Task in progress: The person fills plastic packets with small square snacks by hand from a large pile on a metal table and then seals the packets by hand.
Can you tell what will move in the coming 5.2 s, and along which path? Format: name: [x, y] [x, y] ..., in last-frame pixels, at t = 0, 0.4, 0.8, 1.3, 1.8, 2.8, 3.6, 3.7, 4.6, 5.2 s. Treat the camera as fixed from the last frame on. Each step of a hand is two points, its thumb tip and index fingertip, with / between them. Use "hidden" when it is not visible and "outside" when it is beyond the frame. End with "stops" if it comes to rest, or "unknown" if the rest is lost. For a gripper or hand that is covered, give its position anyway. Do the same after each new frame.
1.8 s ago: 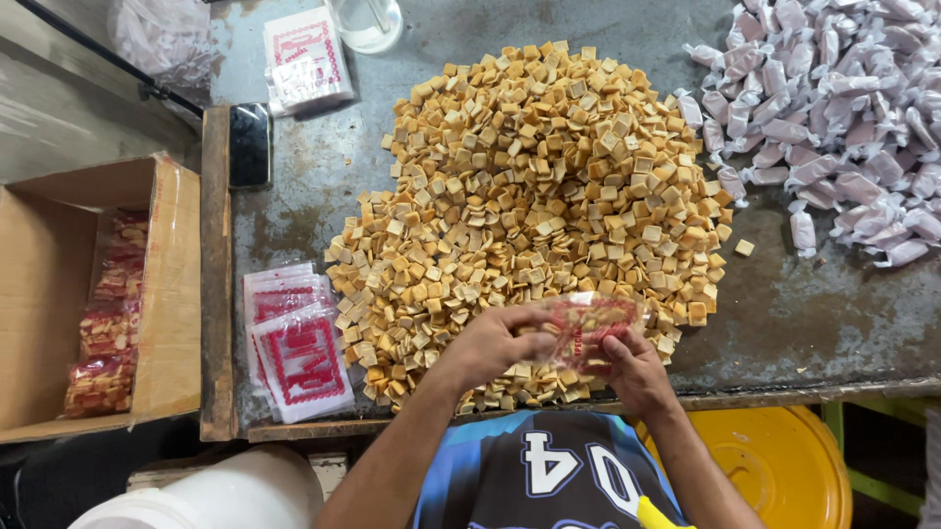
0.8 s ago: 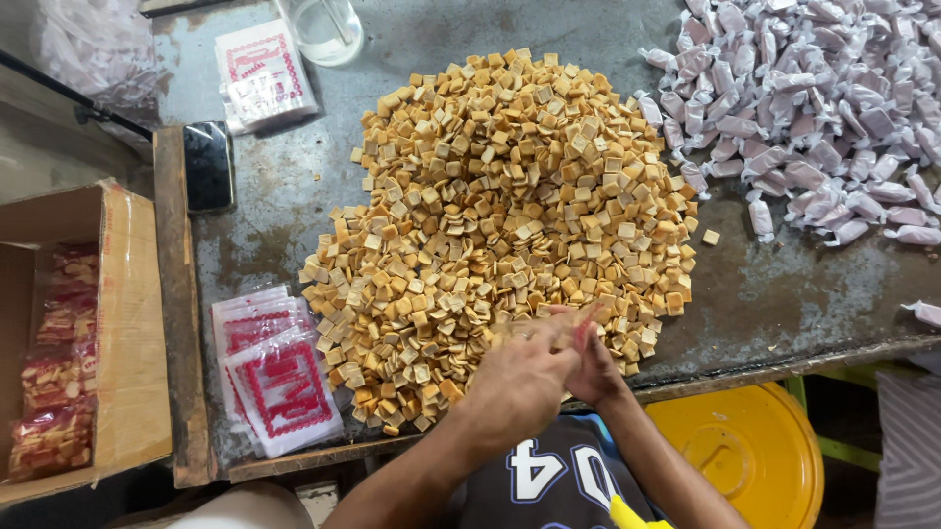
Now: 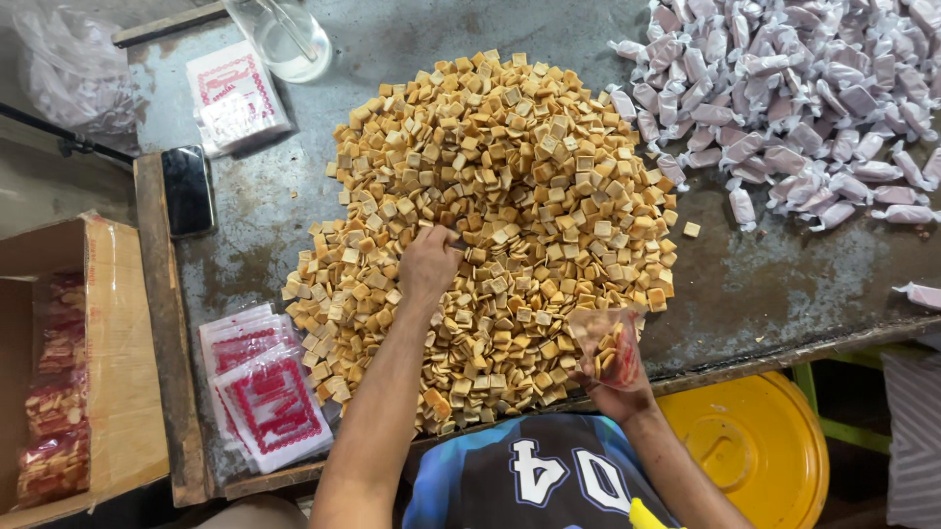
clear plastic snack packet with red print: [607, 347] [591, 345] [590, 352] [608, 359] [617, 354] [617, 372] [583, 340] [584, 341] [604, 371] [614, 359]
handful of square crackers: hidden hidden [381, 259] [385, 271] [390, 284] [415, 275] [517, 315] [551, 345] hidden hidden
left hand: [453, 248]/[451, 245] [440, 255]/[436, 246] [387, 250]/[387, 238] [462, 276]/[453, 263] [373, 261]/[391, 262] [417, 247]/[421, 251] [518, 321]/[525, 313] [557, 356]/[559, 340] [478, 269]/[476, 259] [479, 250]/[463, 246]
right hand: [627, 334]/[612, 330] [609, 323]/[593, 320] [616, 331]/[594, 335] [633, 348]/[605, 351] [641, 348]/[609, 346] [643, 363]/[613, 367] [617, 322]/[583, 325] [606, 321]/[570, 321] [646, 369]/[602, 356] [653, 356]/[612, 346]

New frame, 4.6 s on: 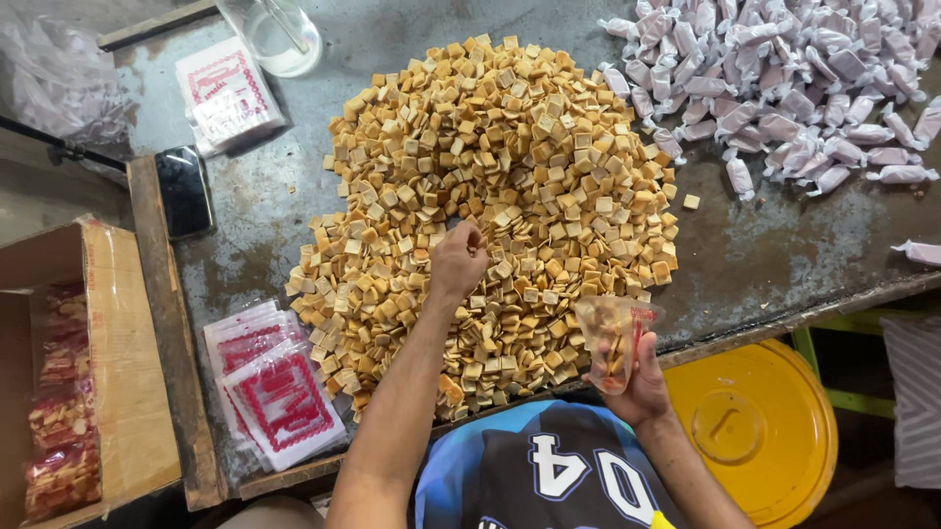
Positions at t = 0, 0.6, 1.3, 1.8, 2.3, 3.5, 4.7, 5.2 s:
clear plastic snack packet with red print: [615, 341] [623, 330] [637, 325] [628, 339] [635, 337] [621, 340] [565, 295] [526, 309]
left hand: [483, 249]/[480, 239] [481, 232]/[466, 229] [465, 225]/[462, 219] [461, 216]/[453, 216] [420, 198]/[428, 204] [462, 212]/[451, 213] [546, 294]/[551, 290] [513, 339]/[518, 282]
right hand: [656, 336]/[612, 326] [661, 324]/[620, 318] [674, 315]/[633, 308] [669, 333]/[626, 324] [675, 334]/[636, 323] [661, 330]/[622, 325] [568, 327]/[563, 300] [568, 300]/[542, 309]

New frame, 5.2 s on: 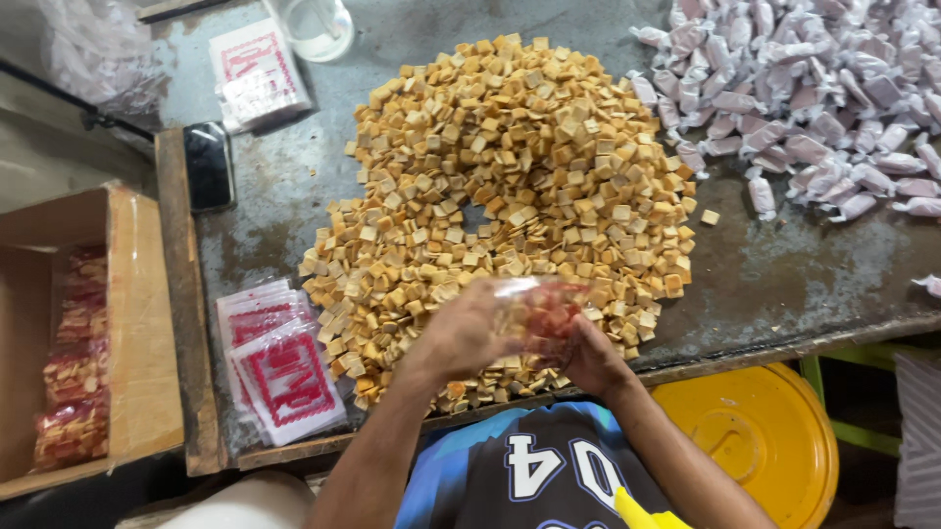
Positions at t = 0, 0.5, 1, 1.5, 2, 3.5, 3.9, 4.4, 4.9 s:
clear plastic snack packet with red print: [540, 316] [575, 343] [583, 338] [603, 338] [590, 342] [609, 346] [601, 352] [598, 356] [611, 348]
left hand: [524, 345]/[534, 288] [399, 213]/[402, 205] [408, 250]/[417, 233] [426, 273]/[419, 265] [418, 280]/[414, 275] [415, 243]/[413, 235] [415, 222]/[411, 223] [426, 228]/[423, 221] [428, 213]/[423, 219]
right hand: [581, 310]/[554, 318] [621, 335]/[570, 328] [627, 329]/[578, 321] [641, 326]/[592, 320] [632, 329]/[577, 329] [650, 338]/[601, 341] [641, 343]/[592, 343] [636, 352]/[584, 337] [653, 342]/[606, 344]

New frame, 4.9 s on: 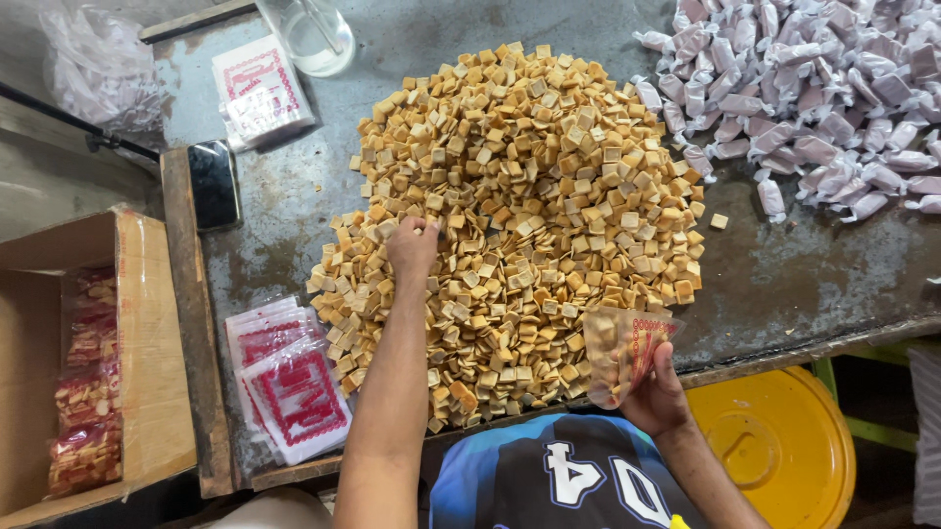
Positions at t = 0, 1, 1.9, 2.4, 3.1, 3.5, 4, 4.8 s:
clear plastic snack packet with red print: [625, 354] [660, 358] [654, 362] [650, 364] [608, 327] [633, 319] [672, 327] [654, 335]
left hand: [435, 223]/[430, 229] [496, 209]/[498, 209] [512, 247]/[502, 242] [489, 230]/[483, 227] [577, 323]/[589, 311] [612, 259]/[623, 272] [500, 229]/[502, 229] [486, 249]/[484, 244]
right hand: [667, 348]/[620, 351] [705, 356]/[654, 348] [701, 355]/[656, 353] [694, 356]/[646, 356] [654, 312]/[594, 312] [668, 304]/[604, 305] [709, 329]/[649, 318] [695, 346]/[646, 331]

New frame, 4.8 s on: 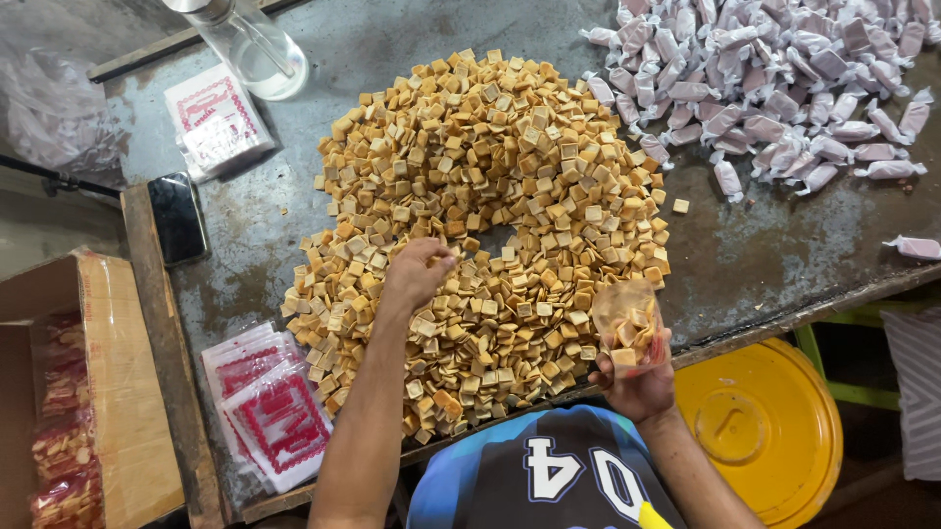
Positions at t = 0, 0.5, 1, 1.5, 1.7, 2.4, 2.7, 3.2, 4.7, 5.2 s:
clear plastic snack packet with red print: [628, 328] [655, 323] [667, 316] [662, 322] [659, 325] [664, 327] [670, 322] [651, 319] [671, 321] [649, 327]
left hand: [456, 259]/[455, 254] [482, 254]/[472, 242] [528, 239]/[521, 235] [520, 241]/[522, 246] [561, 277]/[542, 277] [538, 280]/[535, 274] [525, 287]/[523, 279] [520, 280]/[530, 276] [530, 267]/[532, 259] [474, 263]/[478, 254]
right hand: [669, 334]/[620, 324] [696, 331]/[649, 318] [710, 322]/[662, 309] [703, 331]/[656, 318] [699, 334]/[652, 320] [706, 333]/[659, 320] [711, 327]/[665, 315] [695, 326]/[650, 315] [712, 324]/[666, 313] [693, 334]/[648, 322]

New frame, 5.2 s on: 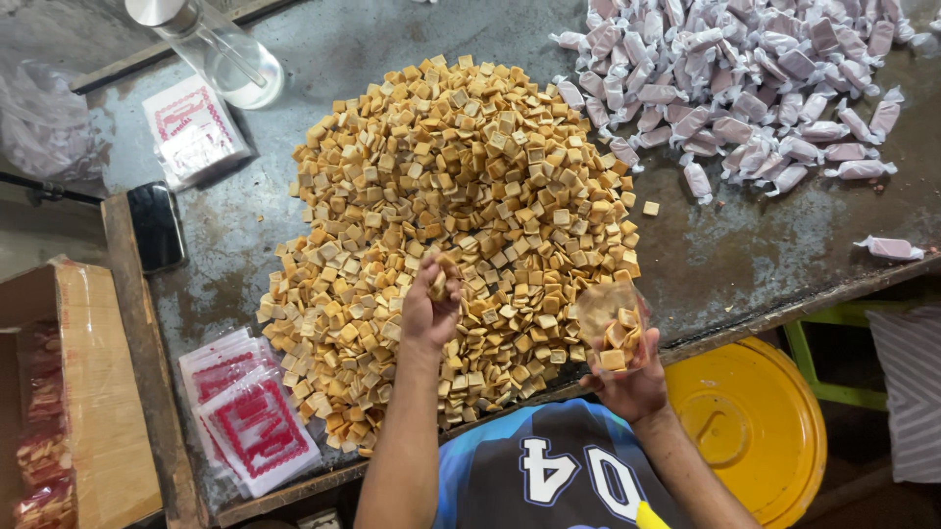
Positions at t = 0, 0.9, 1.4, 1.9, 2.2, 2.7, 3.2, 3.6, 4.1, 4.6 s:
clear plastic snack packet with red print: [612, 326] [568, 308] [639, 314] [646, 308] [637, 310] [627, 321] [621, 317] [627, 307] [633, 307] [636, 316]
handful of square crackers: [443, 279] [539, 302] hidden hidden hidden hidden hidden hidden hidden hidden
left hand: [438, 264]/[441, 256] [538, 289]/[551, 274] [501, 262]/[499, 256] [524, 285]/[514, 278] [508, 276]/[504, 264] [539, 287]/[530, 282] [526, 294]/[515, 293] [525, 298]/[510, 290] [486, 269]/[492, 269] [556, 310]/[548, 300]
right hand: [655, 333]/[610, 322] [609, 314]/[574, 297] [672, 327]/[632, 303] [680, 324]/[638, 302] [672, 327]/[631, 306] [661, 338]/[622, 315] [657, 332]/[617, 312] [661, 321]/[620, 303] [667, 320]/[626, 302] [667, 334]/[627, 312]

